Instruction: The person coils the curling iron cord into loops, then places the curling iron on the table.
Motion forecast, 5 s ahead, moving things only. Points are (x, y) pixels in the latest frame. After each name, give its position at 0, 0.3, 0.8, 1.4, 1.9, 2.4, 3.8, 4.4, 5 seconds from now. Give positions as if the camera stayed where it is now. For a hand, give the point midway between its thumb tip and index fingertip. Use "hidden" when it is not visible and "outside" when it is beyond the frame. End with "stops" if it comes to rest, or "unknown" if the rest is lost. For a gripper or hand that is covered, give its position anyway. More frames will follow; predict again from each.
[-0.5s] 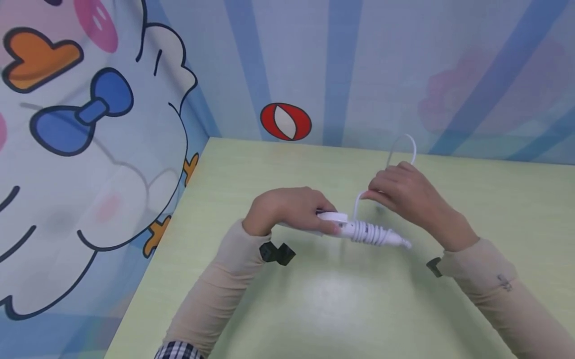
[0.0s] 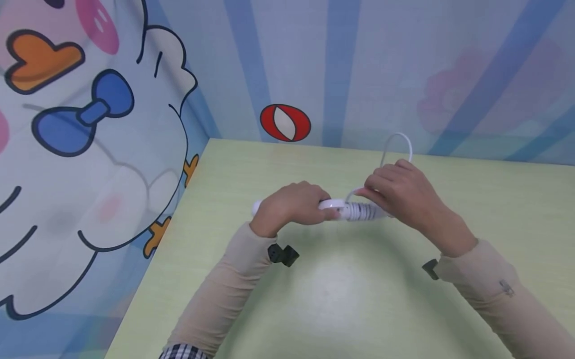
white curling iron with cord: (334, 209) (329, 191) (330, 176) (344, 184) (346, 220) (341, 234) (329, 187) stops
left hand: (328, 213) (326, 196) (328, 181) (337, 188) (335, 220) (333, 237) (331, 191) (328, 191) (334, 184)
right hand: (357, 194) (359, 192) (354, 195) (352, 197) (356, 213) (359, 218) (353, 192) stops

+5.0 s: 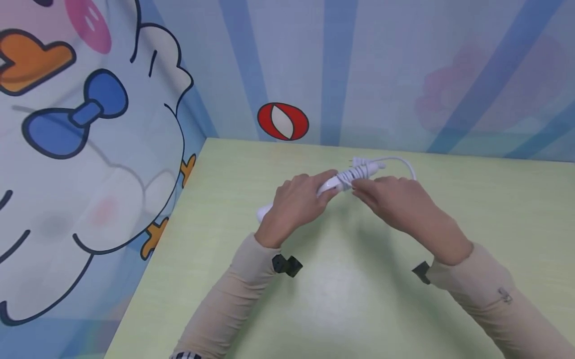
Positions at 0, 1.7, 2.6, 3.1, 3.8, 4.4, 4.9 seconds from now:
white curling iron with cord: (327, 187) (347, 199) (339, 232) (341, 221) (332, 188) (338, 188) (346, 198)
left hand: (333, 183) (345, 196) (345, 230) (340, 223) (331, 191) (334, 187) (339, 197)
right hand: (349, 191) (352, 204) (361, 207) (360, 202) (345, 203) (340, 220) (344, 215)

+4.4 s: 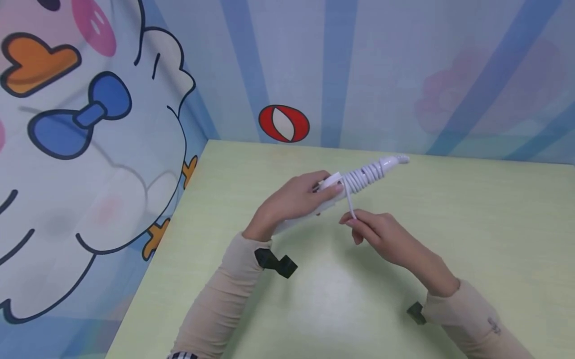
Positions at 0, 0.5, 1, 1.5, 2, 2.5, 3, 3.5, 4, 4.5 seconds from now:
white curling iron with cord: (338, 189) (346, 200) (346, 224) (346, 243) (340, 222) (336, 203) (334, 200) (336, 203) (338, 208) (338, 208)
left hand: (334, 189) (338, 199) (338, 224) (340, 241) (339, 224) (336, 206) (337, 197) (339, 200) (341, 206) (342, 205)
right hand: (340, 221) (344, 217) (349, 224) (353, 222) (355, 212) (345, 203) (344, 201) (349, 202) (354, 200) (355, 200)

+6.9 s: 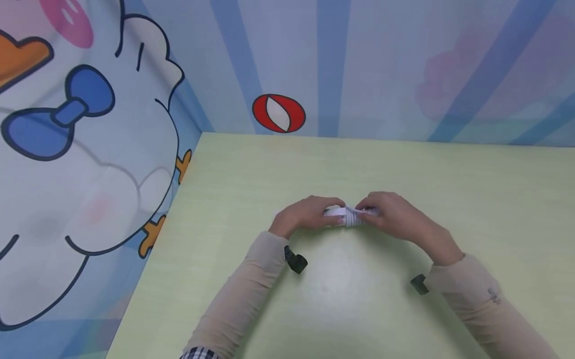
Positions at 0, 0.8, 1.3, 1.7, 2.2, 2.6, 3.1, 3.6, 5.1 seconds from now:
right hand: (351, 211) (345, 221) (343, 225) (342, 227) (341, 229) (341, 229) (343, 231) (343, 230) (344, 214)

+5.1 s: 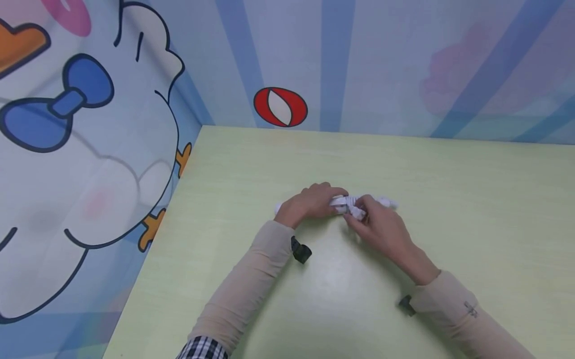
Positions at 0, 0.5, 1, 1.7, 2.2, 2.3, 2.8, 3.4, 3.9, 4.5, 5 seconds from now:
right hand: (345, 210) (354, 198) (360, 191) (362, 191) (361, 184) (365, 184) (372, 194) stops

